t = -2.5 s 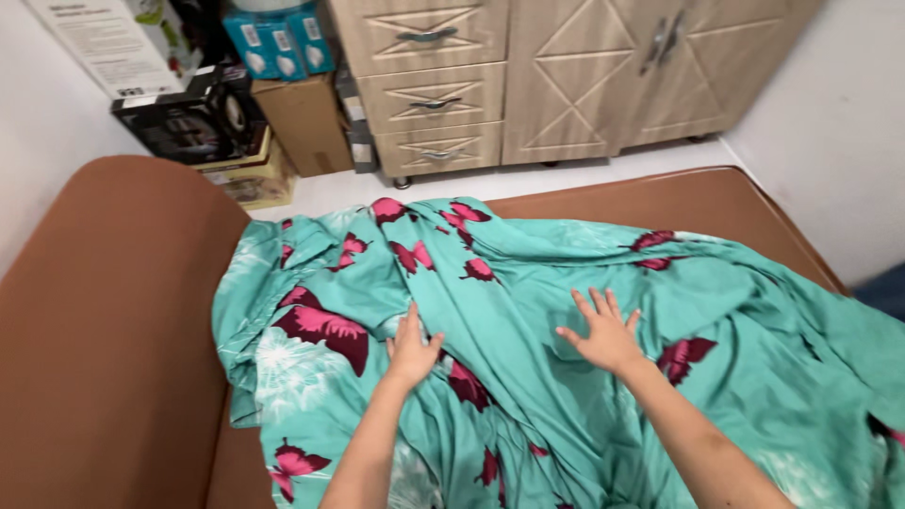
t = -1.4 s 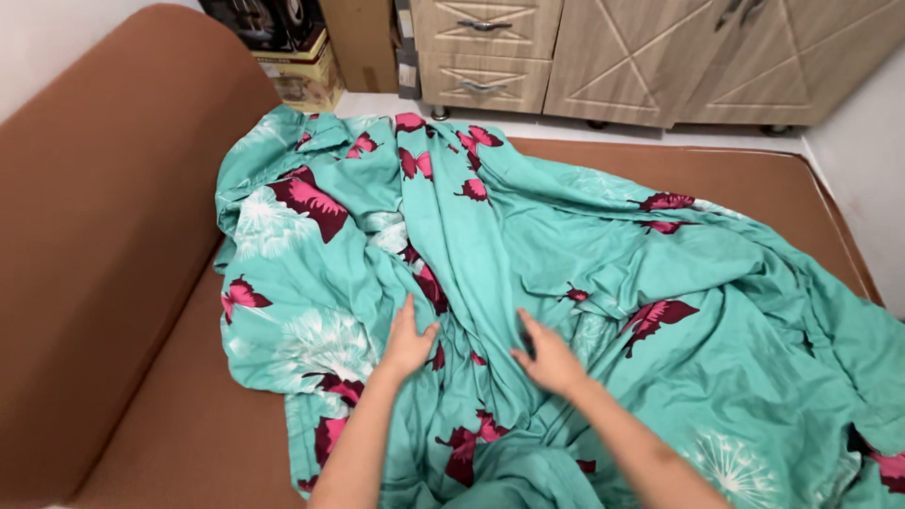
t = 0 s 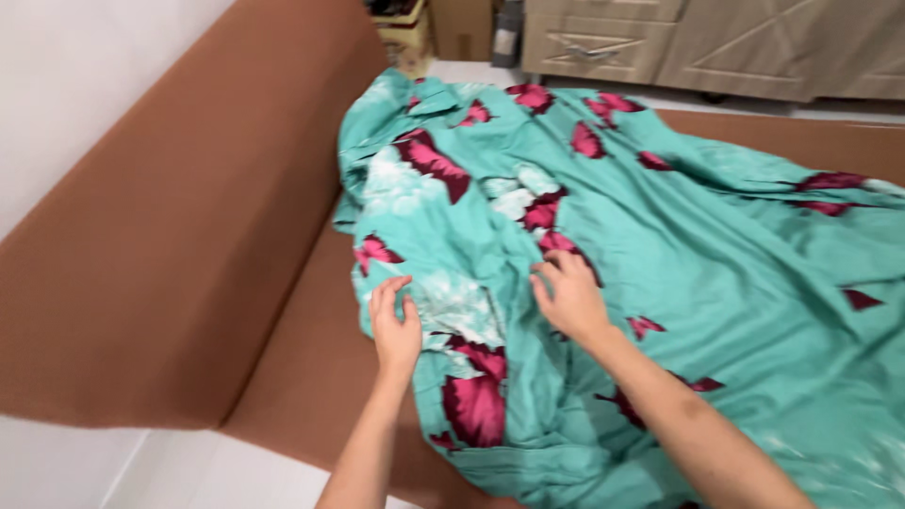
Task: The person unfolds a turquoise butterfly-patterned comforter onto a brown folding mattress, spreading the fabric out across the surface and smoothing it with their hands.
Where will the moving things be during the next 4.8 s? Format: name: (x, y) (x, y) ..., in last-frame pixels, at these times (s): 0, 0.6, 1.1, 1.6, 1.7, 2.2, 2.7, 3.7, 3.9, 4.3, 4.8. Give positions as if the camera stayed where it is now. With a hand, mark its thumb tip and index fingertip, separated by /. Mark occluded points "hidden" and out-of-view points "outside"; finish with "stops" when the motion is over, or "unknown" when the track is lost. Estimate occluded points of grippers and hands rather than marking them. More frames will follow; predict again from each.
turquoise butterfly-patterned comforter: (622, 276) (567, 276) (544, 291) (525, 310) (518, 313) (541, 276) (560, 265) (576, 275) (575, 268) (572, 268) (560, 270)
left hand: (407, 300)/(407, 278) (338, 354)/(345, 341) (343, 347)/(377, 343) (348, 355)/(347, 327) (386, 382)/(395, 357) (388, 353)/(395, 343) (414, 385)/(390, 352) (422, 375)/(391, 352) (420, 372)/(392, 350) (422, 377)/(391, 352) (406, 381)/(390, 361)
right hand: (534, 281)/(536, 269) (418, 360)/(413, 314) (433, 480)/(432, 489) (361, 331)/(372, 313) (359, 319)/(380, 286) (407, 349)/(429, 293) (415, 354)/(436, 301) (424, 354)/(451, 305) (423, 352)/(450, 303) (423, 352)/(450, 303) (433, 378)/(444, 314)

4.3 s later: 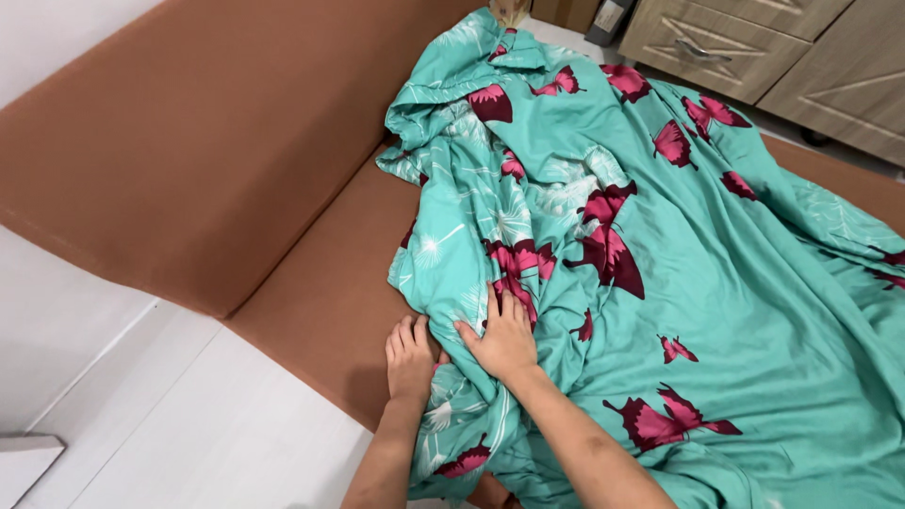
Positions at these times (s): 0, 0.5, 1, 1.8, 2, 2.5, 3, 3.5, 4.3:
turquoise butterfly-patterned comforter: (636, 280) (629, 278) (621, 293) (527, 279) (537, 278) (522, 302) (519, 259) (535, 253) (509, 202)
left hand: (445, 351)/(421, 317) (428, 351)/(416, 327) (440, 342)/(466, 344) (103, 297)/(125, 275) (61, 326)/(60, 311) (228, 346)/(221, 334) (265, 337)/(254, 318) (272, 301)/(271, 294) (273, 240)/(195, 203)
right hand: (457, 325)/(496, 284) (461, 355)/(488, 293) (522, 276)/(488, 273) (421, 277)/(405, 279) (383, 290)/(382, 280) (290, 371)/(281, 337) (418, 304)/(426, 262) (441, 307)/(445, 295) (369, 244)/(363, 201)

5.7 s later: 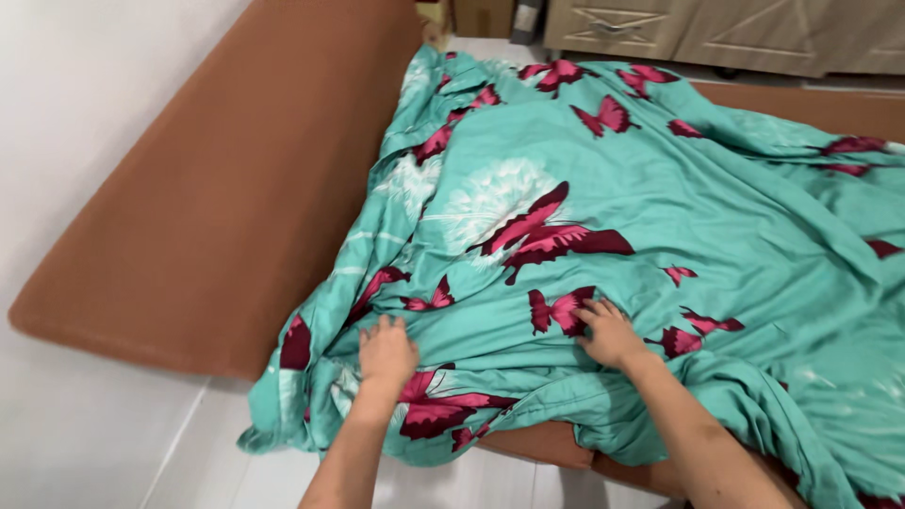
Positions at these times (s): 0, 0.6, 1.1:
turquoise butterfly-patterned comforter: (608, 254) (642, 274) (689, 291)
left hand: (406, 343)/(396, 322) (473, 317)/(466, 286) (542, 347)/(536, 323)
right hand: (581, 342)/(573, 307) (668, 341)/(665, 310) (722, 384)/(728, 347)

